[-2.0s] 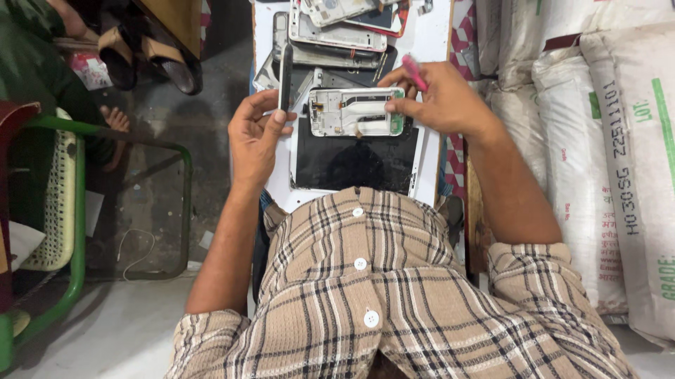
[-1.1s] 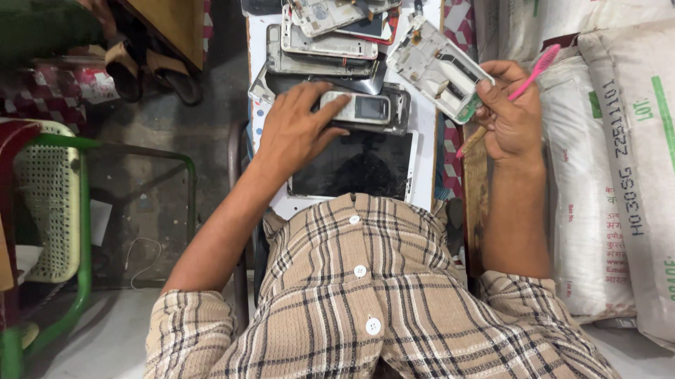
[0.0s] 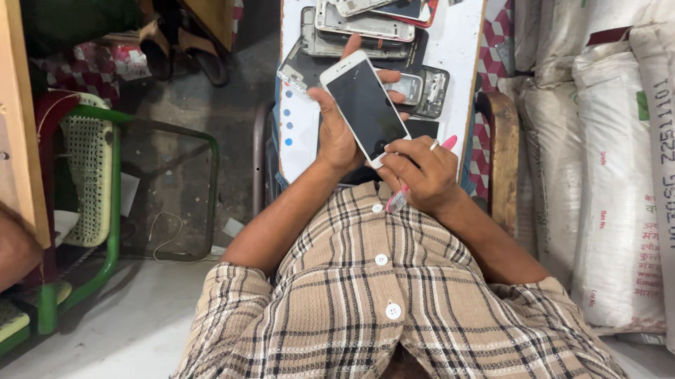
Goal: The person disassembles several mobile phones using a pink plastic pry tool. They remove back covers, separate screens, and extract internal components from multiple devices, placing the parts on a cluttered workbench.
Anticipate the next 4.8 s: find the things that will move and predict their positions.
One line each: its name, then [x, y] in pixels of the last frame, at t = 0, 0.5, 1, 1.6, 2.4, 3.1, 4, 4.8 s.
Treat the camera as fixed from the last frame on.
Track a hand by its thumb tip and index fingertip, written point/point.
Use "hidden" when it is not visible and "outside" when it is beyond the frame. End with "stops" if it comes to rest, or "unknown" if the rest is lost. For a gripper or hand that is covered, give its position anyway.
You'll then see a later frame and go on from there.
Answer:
white smartphone screen assembly: [365, 107] [359, 115] [405, 77] [386, 99] [385, 96] [380, 98] [379, 102] [382, 97]
pink toothbrush: [420, 174] [436, 185] [455, 163] [450, 152] [446, 145] [440, 148] [436, 141] [436, 138]
left hand: [309, 97]/[354, 39] [307, 81]/[366, 46] [380, 97]/[362, 42] [387, 109]/[386, 97] [388, 117]/[382, 109] [375, 101]/[367, 100] [375, 98]/[328, 34] [385, 120]/[362, 71]
right hand: [377, 169]/[386, 159] [404, 154]/[407, 150] [418, 142]/[422, 132] [418, 151]/[417, 148] [415, 151]/[415, 150] [411, 153]/[415, 156] [410, 152]/[411, 155] [412, 149]/[410, 149]

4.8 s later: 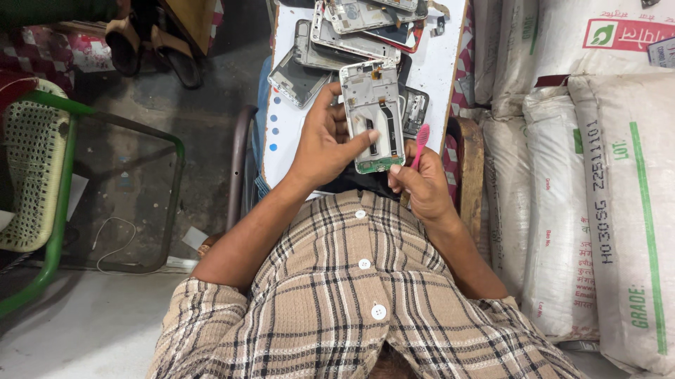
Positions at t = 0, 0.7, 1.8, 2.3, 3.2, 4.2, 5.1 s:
white smartphone screen assembly: [372, 115] [366, 119] [361, 116] [358, 115] [326, 116] [300, 133] [305, 131]
pink toothbrush: [418, 156] [411, 156] [411, 153] [411, 154] [462, 155] [378, 80] [393, 89]
silver keypad phone: hidden hidden [395, 106] [395, 106] [395, 106] [395, 106] [405, 90]
dark gray phone frame: [415, 108] [415, 108] [415, 108] [415, 108] [415, 108] [415, 108] [400, 101]
left hand: [376, 136]/[357, 88] [362, 114]/[356, 106] [356, 110]/[352, 95] [354, 110]/[348, 98] [321, 97]/[345, 76] [309, 123]/[314, 97] [319, 124]/[320, 98]
right hand: [396, 165]/[393, 164] [390, 168]/[391, 169] [390, 165]/[387, 164] [393, 164]/[387, 163] [484, 154]/[435, 152] [370, 91]/[367, 85] [404, 113]/[420, 92]

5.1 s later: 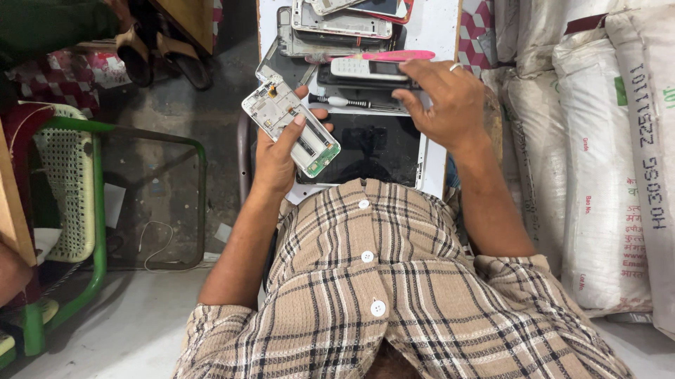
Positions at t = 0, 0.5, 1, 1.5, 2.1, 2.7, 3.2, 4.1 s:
white smartphone screen assembly: [291, 126] [292, 129] [269, 123] [281, 129] [277, 136] [288, 143] [291, 143] [293, 138]
silver keypad phone: [369, 69] [367, 69] [366, 79] [380, 82] stops
dark gray phone frame: [367, 82] [364, 80] [361, 92] [369, 116] stops
black and white screwdriver: [350, 102] [350, 102] hidden hidden hidden hidden hidden [391, 71]
left hand: [302, 118]/[303, 90] [305, 120]/[303, 94] [281, 116]/[275, 87] [284, 121]/[282, 95] [280, 129]/[277, 103] [293, 136]/[290, 111] [296, 134]/[291, 111] [298, 130]/[294, 107]
right hand: [389, 92]/[404, 67] [390, 88]/[404, 64] [393, 105]/[398, 78] [362, 93]/[377, 17] [308, 120]/[298, 99] [308, 122]/[305, 103] [294, 116]/[299, 98] [401, 70]/[416, 59]

